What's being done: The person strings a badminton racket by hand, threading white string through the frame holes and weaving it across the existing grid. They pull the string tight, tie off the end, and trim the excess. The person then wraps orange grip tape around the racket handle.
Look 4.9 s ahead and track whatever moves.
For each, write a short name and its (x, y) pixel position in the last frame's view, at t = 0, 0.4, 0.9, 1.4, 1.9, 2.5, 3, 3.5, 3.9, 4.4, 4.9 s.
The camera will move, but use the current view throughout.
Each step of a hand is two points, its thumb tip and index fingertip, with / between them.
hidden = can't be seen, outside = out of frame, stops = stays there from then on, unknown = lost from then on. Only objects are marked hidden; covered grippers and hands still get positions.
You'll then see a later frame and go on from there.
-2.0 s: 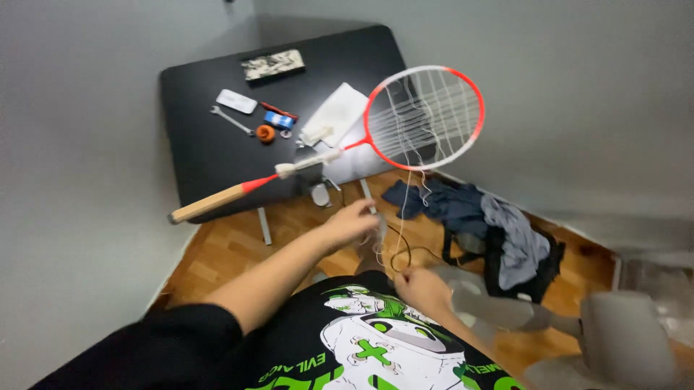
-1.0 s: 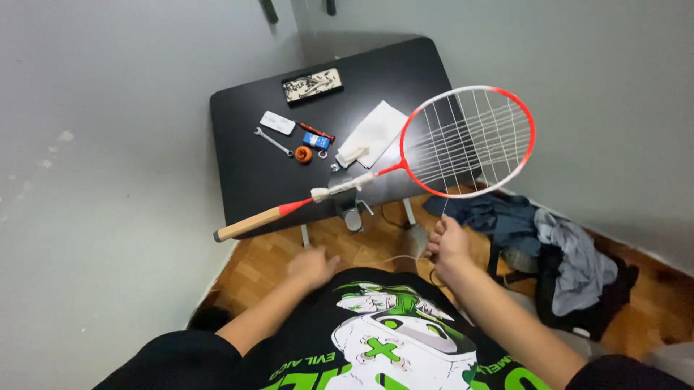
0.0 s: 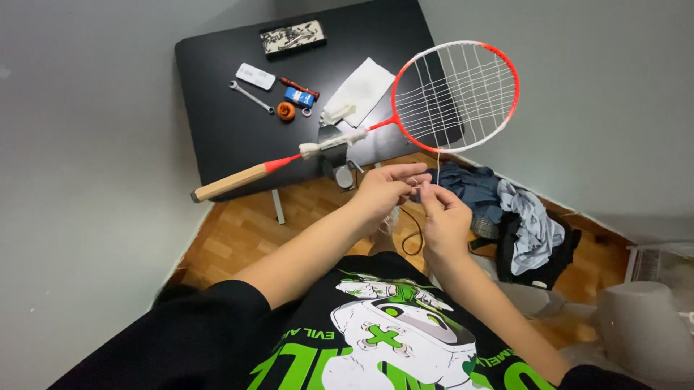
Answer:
white racket string: (432, 182) (419, 192) (437, 207) (428, 212) (435, 208) (424, 214) (403, 195) (410, 184) (413, 188) (411, 192) (410, 193)
left hand: (411, 187)/(424, 168) (411, 197)/(410, 197) (389, 212)/(389, 214) (412, 214)/(416, 206) (394, 211)/(395, 221) (355, 228)/(349, 235) (400, 228)/(396, 221) (391, 196)/(387, 191) (409, 181)/(408, 176) (411, 171)/(413, 166) (408, 177)/(414, 160)
right hand: (424, 188)/(418, 186) (432, 187)/(435, 190) (494, 173)/(494, 180) (442, 197)/(442, 201) (468, 198)/(466, 205) (471, 198)/(467, 206) (410, 209)/(401, 170) (401, 189)/(393, 197) (418, 183)/(413, 184) (424, 180)/(421, 180) (425, 177)/(423, 178)

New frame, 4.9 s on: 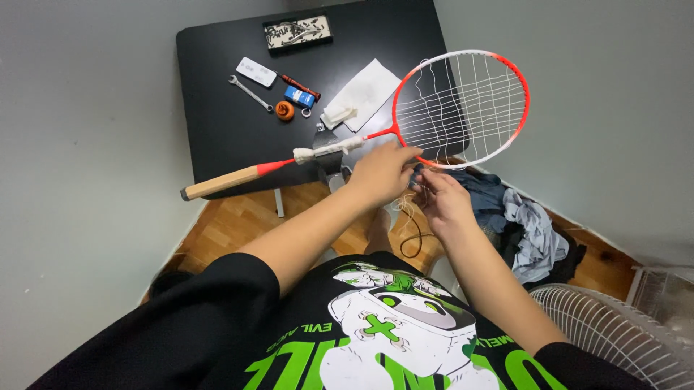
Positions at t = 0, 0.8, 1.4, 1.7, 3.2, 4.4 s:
white racket string: (412, 186) (411, 188) (402, 199) (396, 203) (410, 123) (399, 129)
left hand: (411, 170)/(418, 153) (412, 171)/(418, 149) (426, 156)/(426, 157) (423, 160)/(419, 159) (388, 118)/(391, 107) (386, 126)/(391, 120)
right hand: (428, 172)/(426, 173) (427, 170)/(424, 170) (428, 168)/(422, 166) (425, 170)/(421, 168) (413, 128)/(420, 132) (402, 123)/(409, 128)

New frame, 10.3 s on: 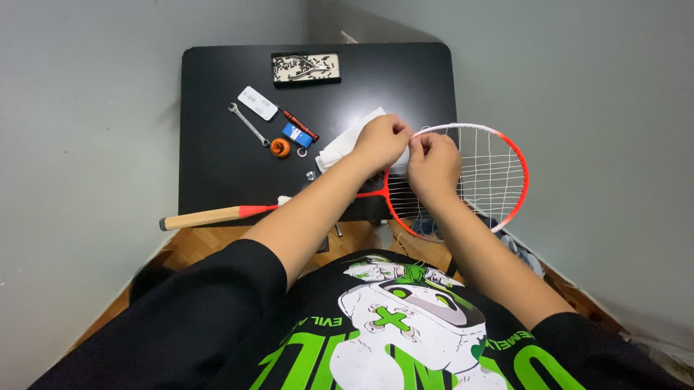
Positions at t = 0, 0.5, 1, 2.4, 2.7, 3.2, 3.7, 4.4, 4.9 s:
white racket string: (412, 135) (408, 131) (357, 138) (220, 114) (361, 185) (275, 138) (238, 63) (393, 36) (410, 87)
left hand: (408, 131)/(406, 133) (394, 116)/(394, 119) (329, 91)/(334, 105) (110, 50)/(129, 57) (337, 150)/(344, 158) (252, 75)/(258, 78) outside/(213, 10) (304, 51)/(302, 51) (303, 159)/(295, 153)
right hand: (412, 139)/(418, 145) (416, 139)/(419, 142) (371, 149)/(376, 142) (328, 171)/(325, 162) (293, 249)/(298, 261) (359, 187)/(355, 194) (372, 127)/(391, 88) (420, 27)/(417, 29) (422, 80)/(418, 62)

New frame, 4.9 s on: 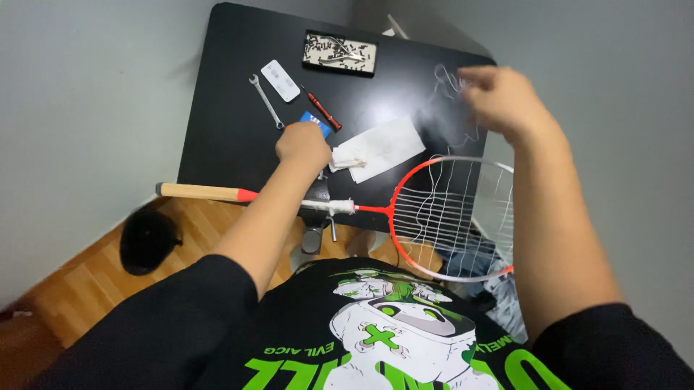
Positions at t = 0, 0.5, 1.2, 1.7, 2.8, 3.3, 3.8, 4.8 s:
white racket string: (450, 97) (451, 115) stops
small white ring clip: hidden hidden (418, 182) hidden hidden (432, 172) (432, 172) hidden
orange grip tape roll: (355, 123) (355, 123) (355, 123) (355, 123) (355, 123) (355, 123) (329, 127) hidden
left hand: (321, 151)/(314, 143) (336, 142)/(330, 130) (416, 182)/(416, 177) (428, 163)/(423, 167) (441, 164)/(436, 162) (428, 168)/(430, 154) (325, 128)/(324, 115) (226, 206)/(232, 202)
right hand: (466, 94)/(465, 71) (551, 34)/(540, 17) (419, 185)/(409, 188) (422, 165)/(416, 159) (440, 169)/(434, 165) (430, 182)/(425, 180) (364, 213)/(353, 216) (231, 183)/(236, 185)

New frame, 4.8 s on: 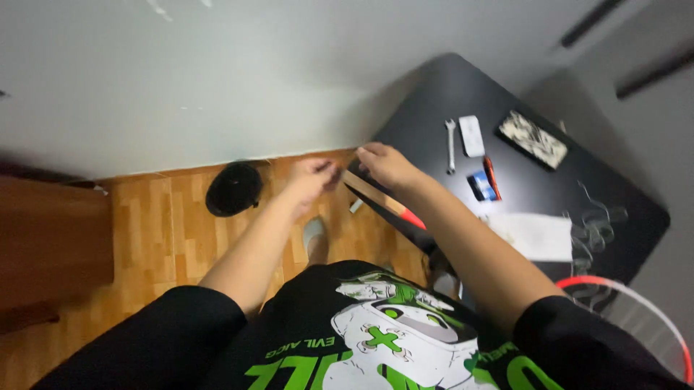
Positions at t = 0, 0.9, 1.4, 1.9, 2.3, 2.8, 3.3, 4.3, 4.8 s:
left hand: (334, 162)/(338, 162) (334, 178)/(347, 184) (334, 173)/(349, 175) (333, 173)/(349, 172) (330, 176)/(345, 177) (340, 172)/(356, 175) (338, 171)/(353, 174) (331, 161)/(352, 162) (332, 165)/(350, 162)
right hand: (358, 147)/(355, 151) (339, 166)/(341, 179) (340, 162)/(343, 174) (341, 162)/(342, 172) (337, 163)/(335, 175) (333, 156)/(335, 174) (339, 160)/(337, 177) (337, 156)/(343, 182) (342, 158)/(338, 177)

